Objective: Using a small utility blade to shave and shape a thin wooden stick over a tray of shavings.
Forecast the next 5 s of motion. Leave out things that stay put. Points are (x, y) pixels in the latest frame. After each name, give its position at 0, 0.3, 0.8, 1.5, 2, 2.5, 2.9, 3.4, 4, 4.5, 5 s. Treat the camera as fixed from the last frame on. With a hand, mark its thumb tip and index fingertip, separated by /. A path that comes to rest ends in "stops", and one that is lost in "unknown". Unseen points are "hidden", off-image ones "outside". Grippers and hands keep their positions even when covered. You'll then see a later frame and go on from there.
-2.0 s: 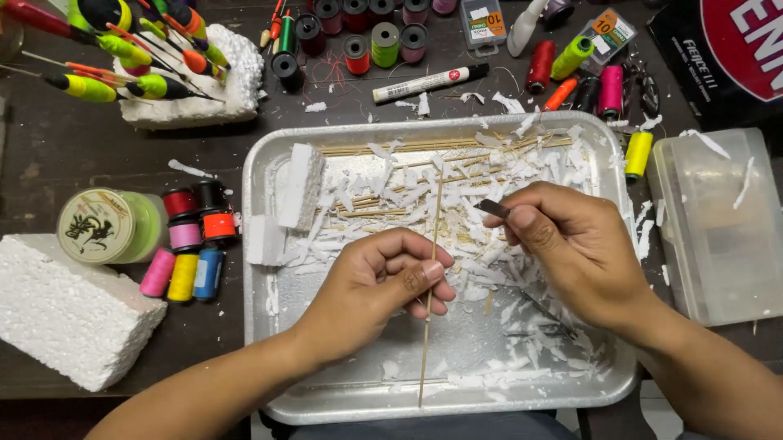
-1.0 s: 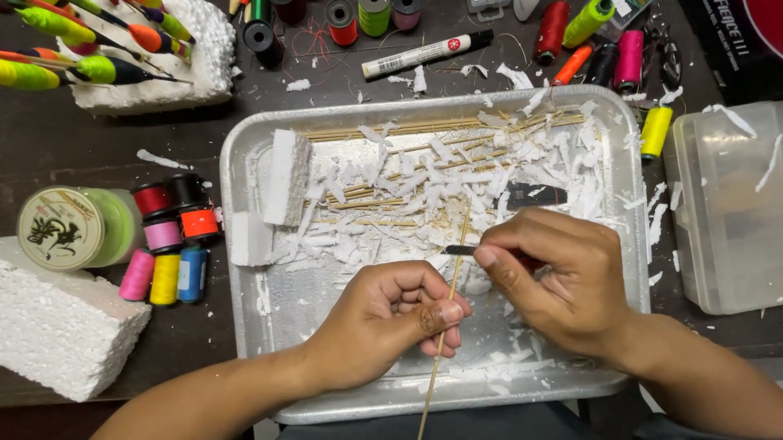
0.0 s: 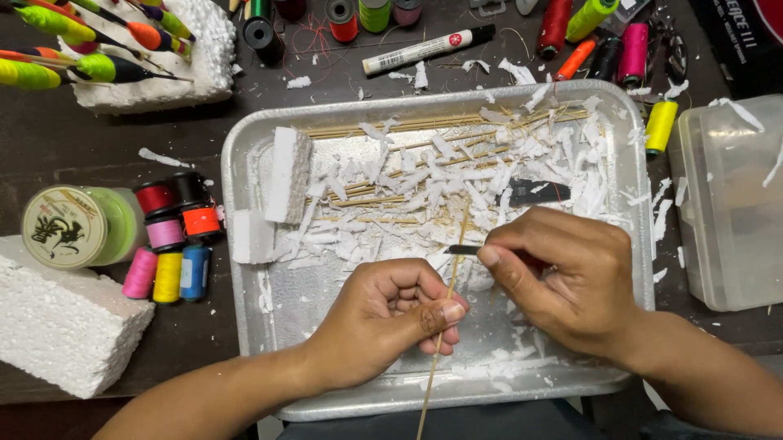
thin wooden stick: (442, 328) (438, 325) (439, 323) (437, 320) (437, 319) (437, 319) (432, 306) (427, 306) (430, 310) stops
red-handled utility knife: (499, 253) (489, 279) (495, 264) (489, 277) (489, 273) (487, 277) (514, 245) (483, 268) (481, 272) (480, 270) (517, 227)
left hand: (461, 309)/(450, 319) (457, 306)/(438, 316) (460, 309)/(445, 316) (456, 301)/(440, 312) (455, 299)/(443, 314) (455, 297)/(439, 314) (449, 290)/(441, 300) (447, 294)/(437, 297) (451, 298)/(437, 307) (454, 303)/(431, 313) (454, 299)/(438, 302)
right hand: (485, 248)/(487, 260) (474, 273)/(478, 286) (483, 258)/(485, 269) (473, 273)/(479, 282) (472, 268)/(478, 279) (473, 272)/(477, 284) (496, 254)/(479, 238) (483, 285)/(458, 242) (477, 284)/(456, 255) (470, 284)/(456, 248) (515, 225)/(504, 239)

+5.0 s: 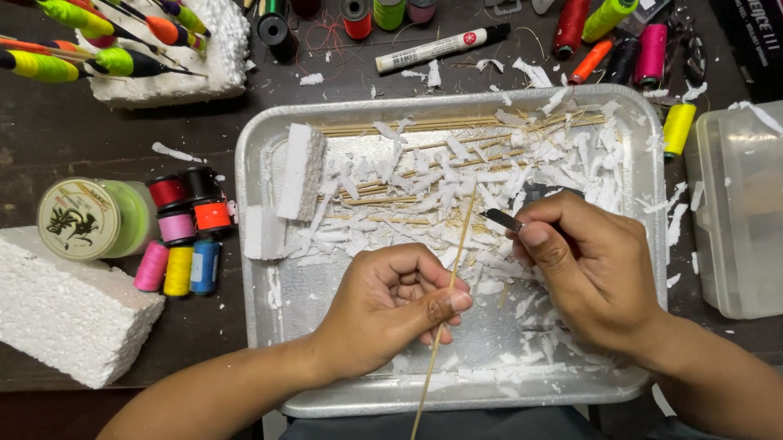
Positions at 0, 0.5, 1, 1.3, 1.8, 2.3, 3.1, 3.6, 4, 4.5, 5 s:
red-handled utility knife: (531, 231) (520, 230) (515, 235) (505, 244) (503, 254) (503, 261) (507, 254) (498, 268) (504, 261) (508, 255) (499, 270)
right hand: (529, 229)/(517, 242) (511, 230)/(509, 232) (512, 234)/(501, 229) (500, 243)/(495, 248) (496, 254)/(492, 261) (497, 259)/(491, 271) (502, 256)/(499, 261) (490, 268)/(488, 276) (497, 262)/(494, 271) (503, 255)/(498, 263) (494, 268)/(488, 279)

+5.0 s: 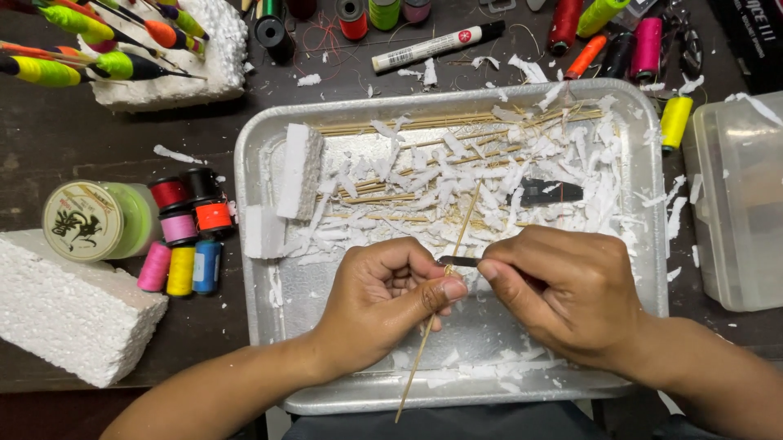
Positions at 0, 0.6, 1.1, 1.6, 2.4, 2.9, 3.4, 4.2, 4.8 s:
red-handled utility knife: (495, 264) (496, 264) (505, 249) (484, 269) (483, 266) (486, 263) (492, 257) (489, 269) (497, 257)
left hand: (462, 289)/(446, 295) (461, 287)/(448, 294) (459, 291)/(444, 290) (460, 293)/(436, 282) (458, 287)/(421, 296) (457, 288)/(426, 294) (457, 291)/(420, 297) (456, 293)/(432, 299) (460, 294)/(438, 302)
right hand: (490, 262)/(485, 273) (490, 262)/(485, 273) (504, 248)/(493, 253) (476, 282)/(478, 255) (471, 276)/(483, 256) (477, 271)/(485, 252) (479, 264)/(493, 250) (480, 278)/(487, 256) (489, 265)/(493, 246)

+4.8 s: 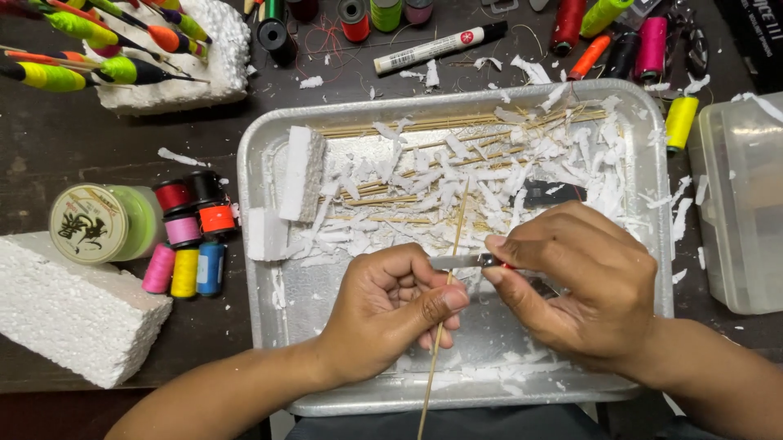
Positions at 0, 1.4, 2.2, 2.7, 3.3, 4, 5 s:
thin wooden stick: (443, 309) (444, 310) (445, 313) (446, 314) (450, 320) (451, 329) (455, 335)
red-handled utility knife: (499, 260) (493, 276) (498, 264) (498, 268) (507, 251) (504, 265) (524, 238)
left hand: (463, 297)/(440, 305) (462, 299)/(437, 308) (463, 297)/(431, 312) (462, 294)/(446, 307) (466, 304)/(452, 313) (464, 306)/(460, 314) (470, 318)/(461, 328)
right hand: (491, 268)/(496, 249) (487, 285)/(496, 271) (491, 273)/(500, 258) (489, 275)/(500, 268) (498, 255)/(511, 252) (496, 272)/(509, 260) (513, 244)/(530, 238)

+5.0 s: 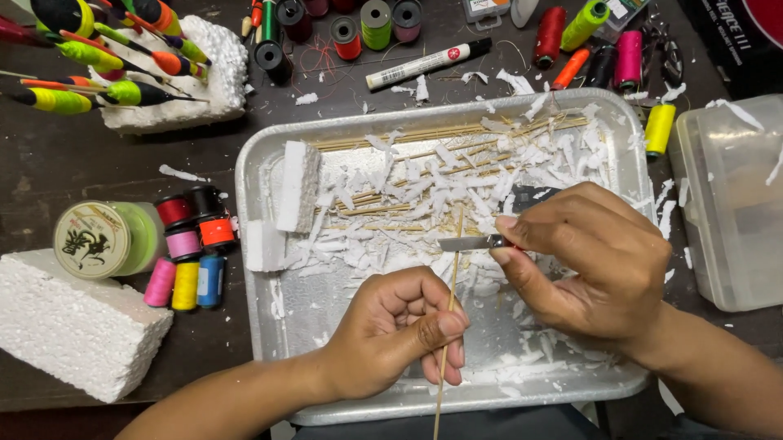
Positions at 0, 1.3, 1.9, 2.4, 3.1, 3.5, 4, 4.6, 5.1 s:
thin wooden stick: (447, 337) (446, 336) (444, 284) (436, 250) (471, 232) (458, 243) (449, 289) (430, 328) (426, 343)
red-handled utility knife: (508, 241) (502, 249) (569, 221) (524, 258) (528, 226) (521, 240) (538, 226) (491, 239) (483, 254)
left hand: (460, 320)/(452, 330) (458, 321)/(454, 331) (445, 282)/(440, 285) (396, 236)/(407, 236) (295, 305)/(305, 331) (419, 240)/(430, 208) (442, 228)/(442, 235) (431, 279)/(442, 267) (438, 292)/(432, 306)
right hand: (497, 247)/(514, 241) (494, 255)/(517, 265) (524, 219)/(504, 221) (469, 283)/(462, 283) (477, 245)/(472, 245) (468, 259)/(464, 265) (496, 227)/(487, 264) (484, 248)/(477, 241) (479, 262)/(472, 253)

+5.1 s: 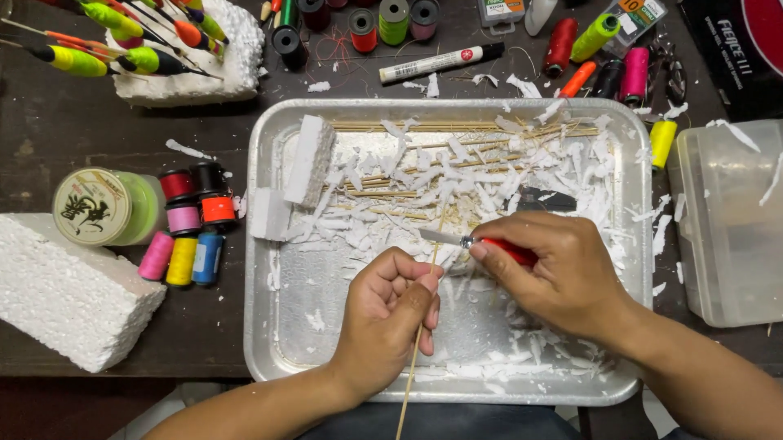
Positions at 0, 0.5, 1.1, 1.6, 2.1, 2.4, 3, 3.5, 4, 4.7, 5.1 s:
red-handled utility knife: (482, 244) (481, 246) (485, 244) (470, 281) (474, 270) (493, 237) (494, 241) (472, 278) (483, 259) (487, 256) (474, 275)
left hand: (435, 278)/(428, 292) (435, 294)/(430, 302) (435, 301)/(428, 309) (437, 294)/(421, 308) (436, 301)/(432, 303) (439, 307)/(435, 308) (437, 306)/(433, 308) (436, 295)/(414, 306) (439, 303)/(430, 305) stops
right hand: (478, 251)/(471, 243) (476, 251)/(473, 246) (483, 249)/(477, 245) (466, 285)/(465, 280) (469, 273)/(471, 270) (490, 242)/(489, 243) (494, 249)/(488, 245) (467, 281)/(473, 274) (478, 260)/(480, 260) (482, 259)/(484, 258) (470, 278)/(476, 273)

